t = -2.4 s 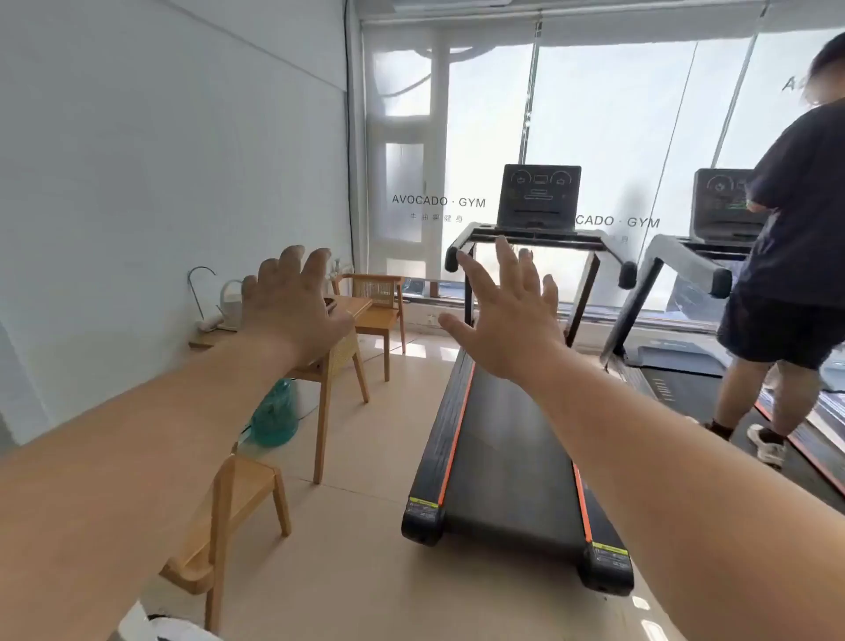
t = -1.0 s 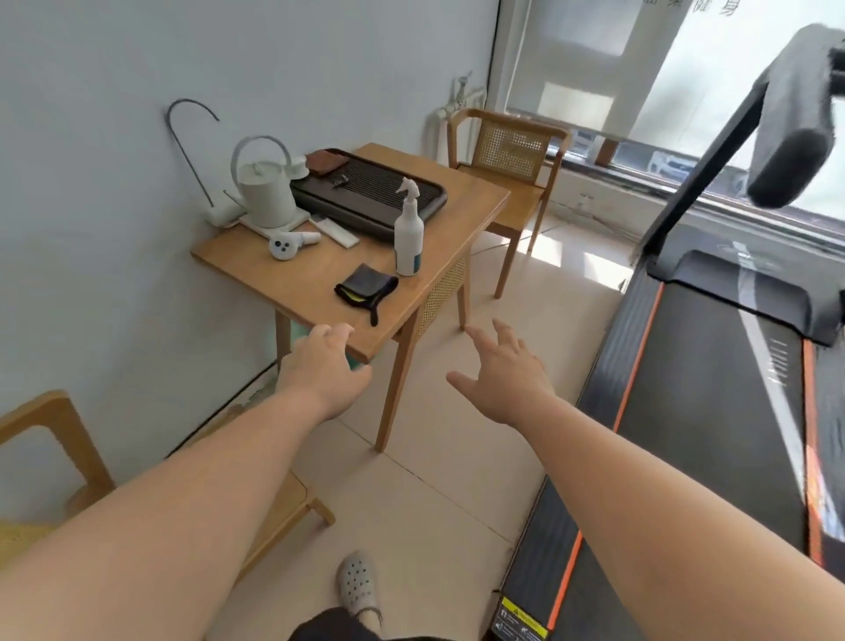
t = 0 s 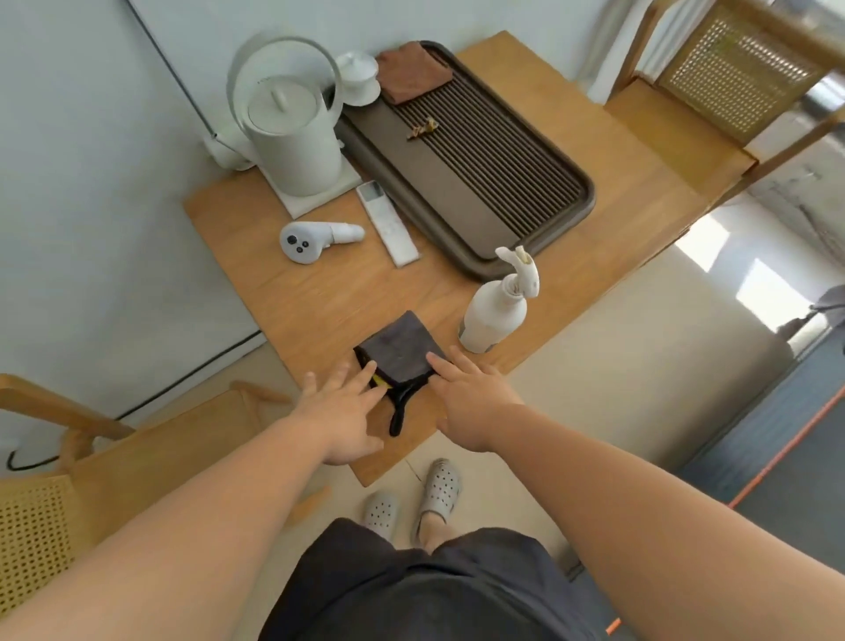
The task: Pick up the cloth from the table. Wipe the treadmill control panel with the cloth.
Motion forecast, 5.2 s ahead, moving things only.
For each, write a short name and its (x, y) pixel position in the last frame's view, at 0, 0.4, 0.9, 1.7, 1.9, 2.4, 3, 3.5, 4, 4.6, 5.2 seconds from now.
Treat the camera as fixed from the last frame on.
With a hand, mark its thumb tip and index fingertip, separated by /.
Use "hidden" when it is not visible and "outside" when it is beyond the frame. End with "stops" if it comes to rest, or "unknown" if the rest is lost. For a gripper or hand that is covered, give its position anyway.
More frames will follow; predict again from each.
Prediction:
yellow and gray cleaning cloth: (399, 354) (414, 386) (509, 532) outside outside hidden hidden outside outside outside outside
left hand: (384, 438)/(384, 380) (401, 399)/(404, 358) (565, 506)/(563, 509) outside outside unknown
right hand: (435, 413)/(426, 372) (449, 426)/(437, 384) (550, 540)/(576, 532) outside outside unknown

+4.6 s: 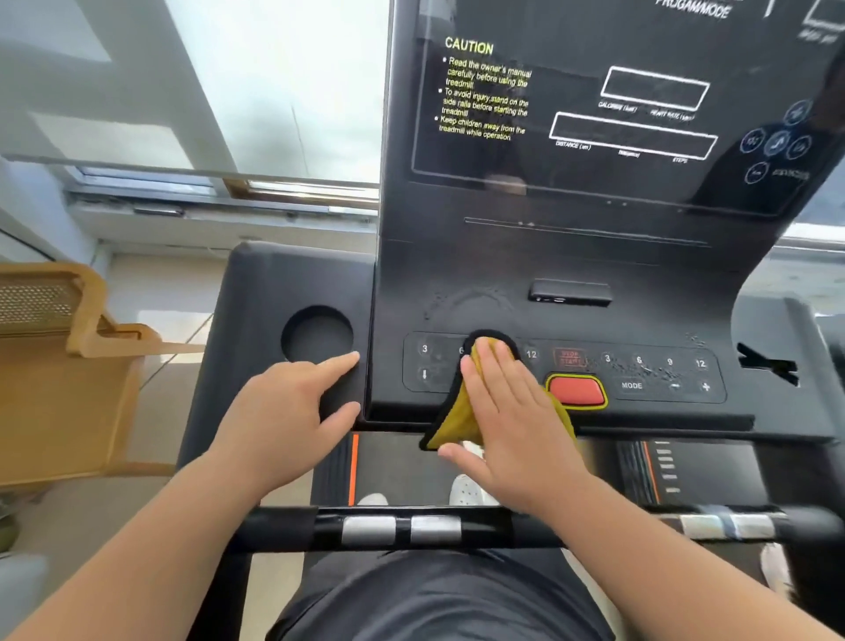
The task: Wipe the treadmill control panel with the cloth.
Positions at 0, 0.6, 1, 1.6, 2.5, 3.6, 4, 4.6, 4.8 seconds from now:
yellow and gray cleaning cloth: (491, 399) (482, 394) (477, 375) (475, 371) (481, 371) (445, 380) (490, 367) (470, 371) (490, 372)
left hand: (356, 402)/(359, 353) (361, 389)/(298, 320) (367, 393)/(302, 301) (363, 398)/(298, 296) (360, 399)/(292, 301) (363, 397)/(296, 298) (357, 399)/(292, 305) stops
right hand: (441, 438)/(468, 359) (406, 421)/(425, 339) (390, 349)/(443, 280) (393, 343)/(441, 277) (401, 359)/(453, 296) (358, 392)/(390, 312) (406, 352)/(443, 284) (394, 411)/(384, 328) (431, 430)/(392, 361)

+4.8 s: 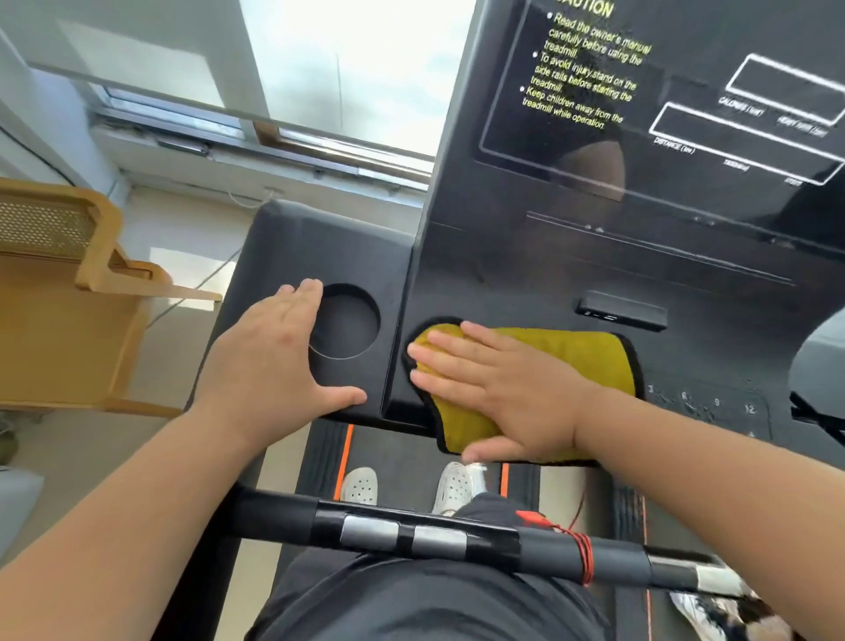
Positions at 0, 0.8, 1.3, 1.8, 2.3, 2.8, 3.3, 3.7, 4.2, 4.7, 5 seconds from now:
yellow and gray cleaning cloth: (526, 387) (470, 387) (472, 381) (567, 405) (568, 410) (698, 440) (668, 440) (680, 450) (721, 411) (760, 417) (744, 432)
left hand: (366, 398)/(314, 279) (366, 396)/(316, 276) (373, 391)/(323, 291) (462, 389)/(450, 327) (471, 423)/(444, 329) (502, 431)/(441, 326) (509, 436)/(464, 330) (582, 457)/(551, 371) (611, 448)/(525, 337) (618, 446)/(517, 341) (617, 450)/(519, 343)
right hand: (452, 438)/(419, 356) (381, 408)/(394, 317) (375, 392)/(398, 309) (496, 392)/(541, 331) (476, 410)/(491, 349) (630, 407)/(669, 366) (602, 421)/(614, 362) (606, 453)/(596, 391) (661, 369)/(694, 317) (692, 361)/(744, 313) (659, 436)/(656, 374)

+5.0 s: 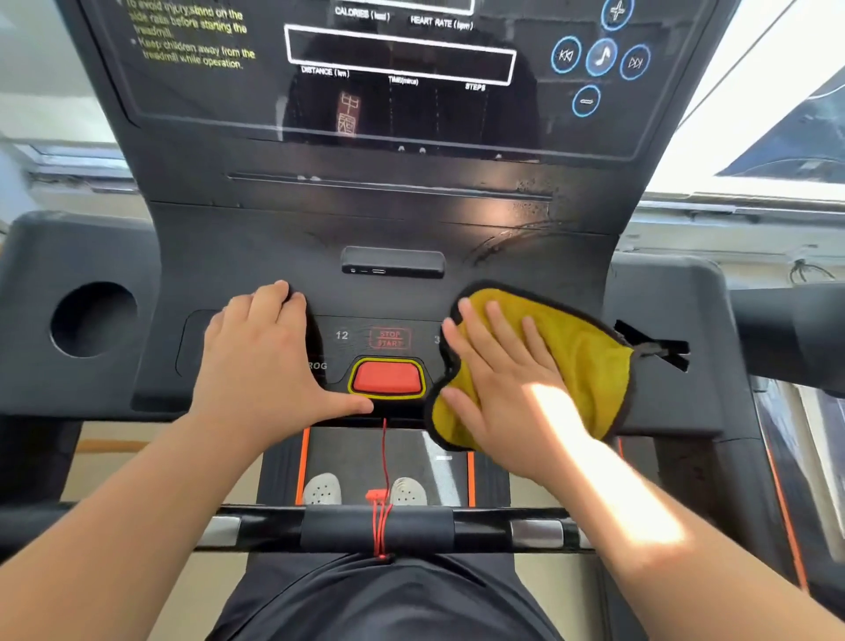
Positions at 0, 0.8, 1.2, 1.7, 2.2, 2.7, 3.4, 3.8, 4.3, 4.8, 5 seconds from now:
yellow and gray cleaning cloth: (536, 367) (573, 350) (526, 361) (521, 362) (508, 344) (550, 325) (537, 367) (558, 357) (543, 369) (355, 357) (307, 360)
left hand: (377, 406)/(292, 312) (379, 406)/(292, 320) (380, 404)/(292, 318) (378, 404)/(292, 319) (381, 404)/(294, 317) (380, 403)/(292, 315) (379, 403)/(292, 311) (378, 405)/(291, 312) (327, 407)/(260, 296) (225, 414)/(170, 301) (208, 415)/(167, 307)
right hand: (444, 386)/(451, 322) (481, 337)/(533, 269) (433, 381)/(442, 309) (428, 374)/(437, 308) (425, 323)/(452, 258) (476, 296)/(515, 233) (455, 380)/(469, 313) (481, 317)/(519, 256) (460, 356)/(489, 299) (238, 392)/(261, 321) (205, 385)/(234, 316)

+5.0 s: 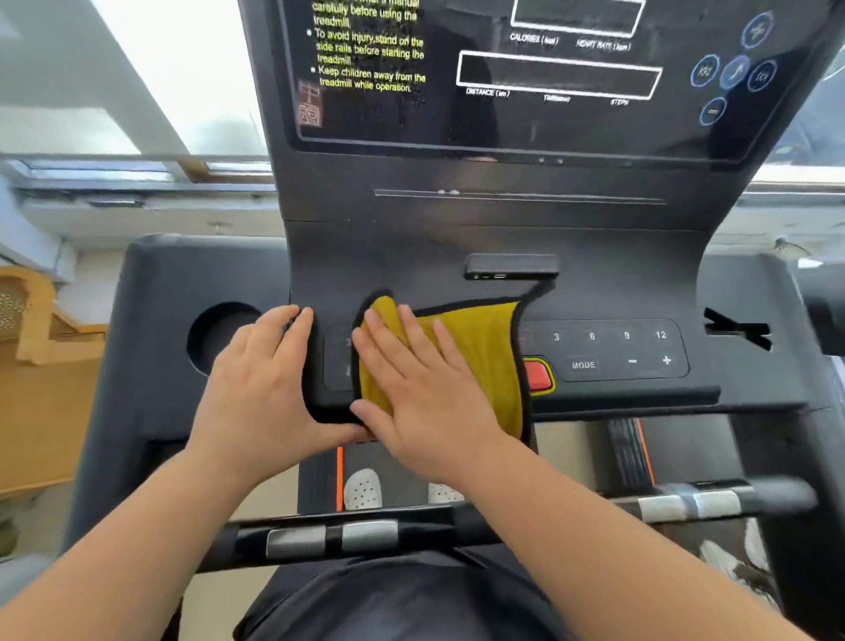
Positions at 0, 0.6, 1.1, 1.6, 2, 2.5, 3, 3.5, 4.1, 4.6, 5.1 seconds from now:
yellow and gray cleaning cloth: (446, 366) (396, 372) (446, 364) (416, 305) (414, 342) (433, 348) (452, 358) (382, 349) (380, 236) (384, 99) (461, 49)
left hand: (364, 426)/(299, 323) (311, 440)/(276, 316) (324, 427)/(284, 314) (283, 277)/(270, 206) (276, 296)/(265, 236) (259, 311)/(276, 278) (272, 335)/(292, 293) (254, 338)/(269, 283) (255, 222)/(257, 156) (235, 139)/(271, 98) (233, 140)/(268, 101)
right hand: (358, 397)/(365, 328) (295, 395)/(306, 322) (359, 364)/(381, 299) (337, 321)/(324, 250) (316, 364)/(321, 286) (338, 346)/(379, 277) (373, 381)/(383, 315) (295, 357)/(297, 283) (341, 199)/(407, 94) (309, 51)/outside outside

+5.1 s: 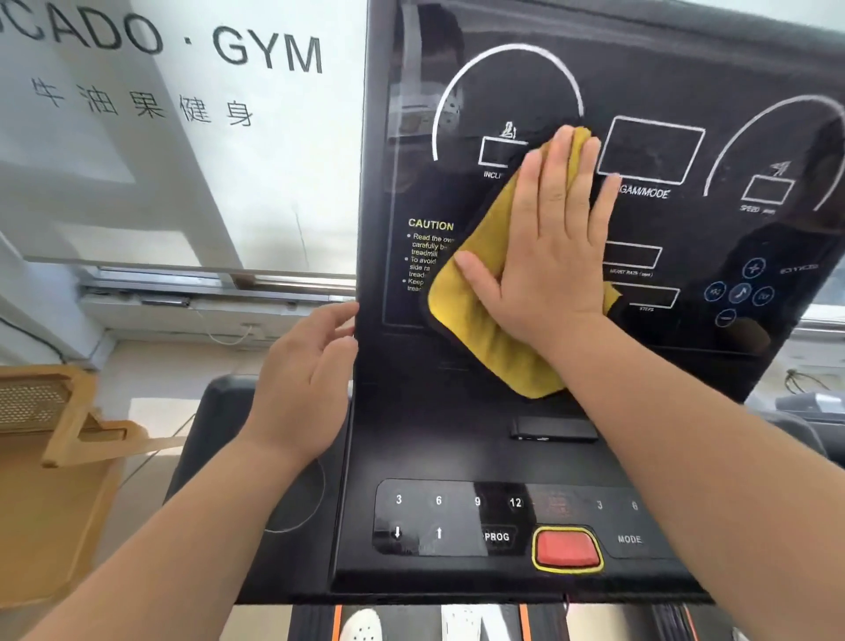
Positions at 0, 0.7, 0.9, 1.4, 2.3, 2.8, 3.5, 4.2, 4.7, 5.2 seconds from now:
yellow and gray cleaning cloth: (522, 275) (534, 319) (530, 229) (512, 294) (519, 339) (448, 359) (484, 348) (609, 384) (577, 377) (693, 374)
left hand: (342, 342)/(366, 301) (354, 309)/(369, 267) (353, 305)/(369, 264) (359, 293)/(365, 231) (357, 301)/(359, 236) (344, 314)/(360, 256) (382, 357)/(362, 293) (403, 410)/(372, 338) (503, 425)/(482, 351) (525, 430)/(508, 359)
right hand: (462, 240)/(543, 149) (474, 288)/(532, 203) (470, 173)/(576, 81) (446, 288)/(469, 199) (464, 327)/(476, 257) (380, 341)/(415, 264) (400, 342)/(451, 247) (532, 373)/(606, 287) (507, 373)/(530, 294) (604, 361)/(671, 278)

